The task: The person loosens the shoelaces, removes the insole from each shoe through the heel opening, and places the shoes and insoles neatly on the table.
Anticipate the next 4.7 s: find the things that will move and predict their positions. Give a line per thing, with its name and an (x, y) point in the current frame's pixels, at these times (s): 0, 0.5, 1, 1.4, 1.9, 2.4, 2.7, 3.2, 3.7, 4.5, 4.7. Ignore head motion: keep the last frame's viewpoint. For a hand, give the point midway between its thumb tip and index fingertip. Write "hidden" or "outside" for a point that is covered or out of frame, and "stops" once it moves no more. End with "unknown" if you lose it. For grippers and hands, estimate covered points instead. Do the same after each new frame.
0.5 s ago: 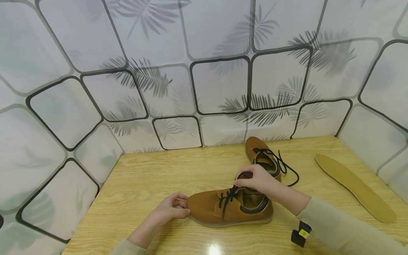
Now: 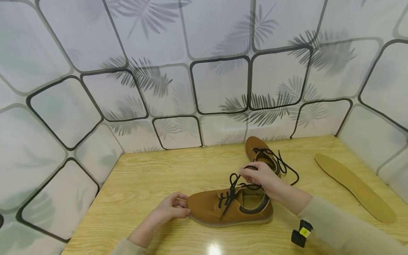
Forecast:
black shoelace: (233, 188) (233, 189) (233, 188) (233, 187) (233, 190) (233, 190) (231, 192) (231, 194) (229, 197) (232, 195) (232, 195)
right hand: (238, 171) (239, 170) (240, 167) (243, 159) (242, 156) (236, 170) (232, 179) (228, 185) (227, 191) (233, 187) (231, 187)

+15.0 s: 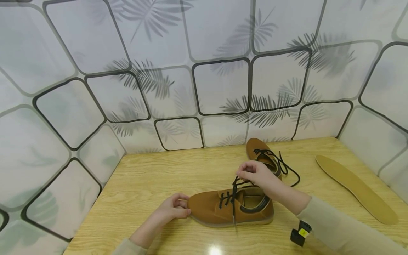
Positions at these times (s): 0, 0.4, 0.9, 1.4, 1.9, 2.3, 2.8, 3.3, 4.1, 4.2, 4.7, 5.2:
right hand: (236, 174) (239, 169) (233, 180) (240, 167) (245, 160) (246, 161) (246, 162) (247, 167) (247, 189) (247, 190) (248, 197) (249, 204)

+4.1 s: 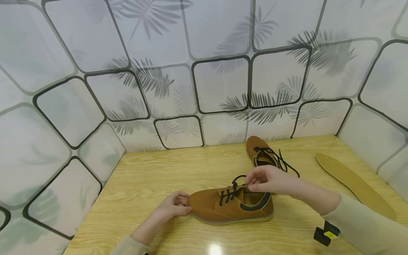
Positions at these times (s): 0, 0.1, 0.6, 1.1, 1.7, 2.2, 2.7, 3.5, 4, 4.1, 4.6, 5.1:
right hand: (247, 186) (247, 188) (248, 194) (249, 201) (250, 204) (251, 204) (253, 199) (252, 199) (245, 197) (245, 198) (247, 196) (244, 189)

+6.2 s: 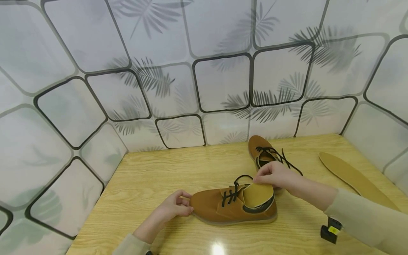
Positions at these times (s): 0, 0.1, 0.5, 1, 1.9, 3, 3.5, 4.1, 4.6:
right hand: (253, 181) (255, 182) (259, 182) (263, 183) (265, 193) (269, 194) (273, 190) (277, 187) (281, 184)

